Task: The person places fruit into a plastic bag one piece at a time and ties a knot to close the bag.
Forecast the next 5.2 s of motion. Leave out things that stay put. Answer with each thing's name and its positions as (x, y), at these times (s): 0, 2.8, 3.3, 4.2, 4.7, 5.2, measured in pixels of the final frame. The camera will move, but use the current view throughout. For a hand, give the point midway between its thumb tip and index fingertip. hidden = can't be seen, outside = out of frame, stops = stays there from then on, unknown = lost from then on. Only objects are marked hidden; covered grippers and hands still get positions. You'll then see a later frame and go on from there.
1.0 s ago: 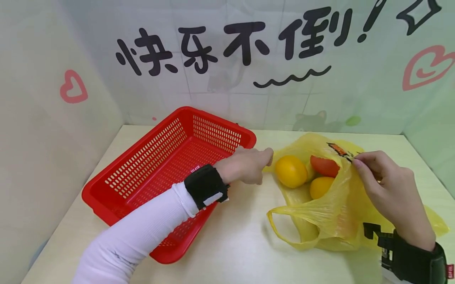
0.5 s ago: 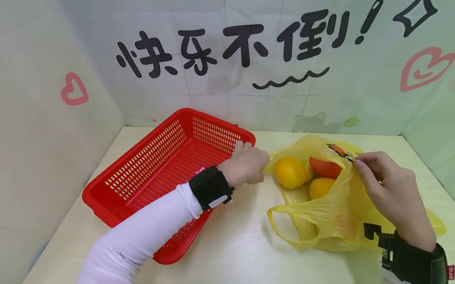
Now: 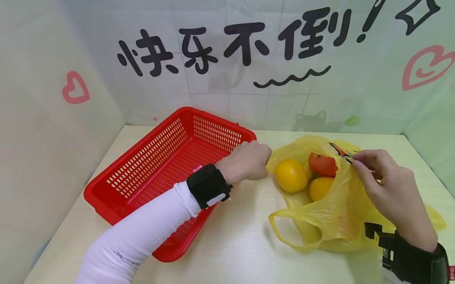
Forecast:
yellow plastic bag: (334, 199) (308, 199) (302, 205) (301, 202) (298, 202) (302, 201)
left hand: (261, 168) (214, 144) (204, 144) (202, 144) (209, 144) (245, 172)

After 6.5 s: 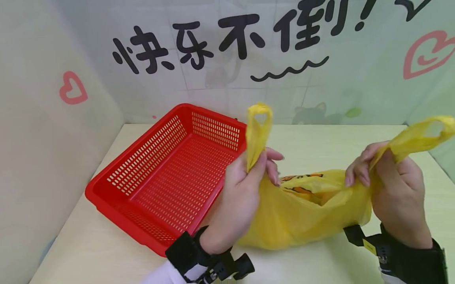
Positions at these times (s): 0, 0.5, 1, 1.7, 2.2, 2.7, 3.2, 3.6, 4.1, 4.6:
yellow plastic bag: (302, 209) (286, 214) (281, 213) (282, 216) (282, 215) (283, 207) (282, 209) (281, 208) (281, 215) (280, 216)
left hand: (271, 154) (276, 155) (290, 164) (288, 170) (297, 151) (287, 157) (286, 159) (282, 154) (291, 173) (288, 179)
right hand: (360, 153) (314, 159) (296, 153) (289, 163) (288, 158) (295, 147) (283, 161) (288, 157) (291, 162) (288, 167)

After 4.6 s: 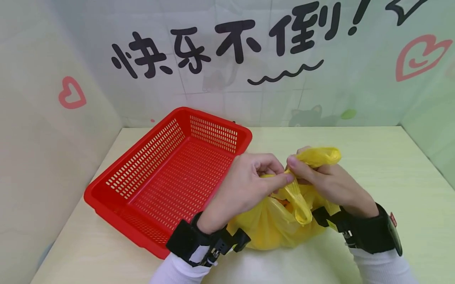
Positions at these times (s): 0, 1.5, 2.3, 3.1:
left hand: (284, 180) (270, 160) (272, 157) unknown

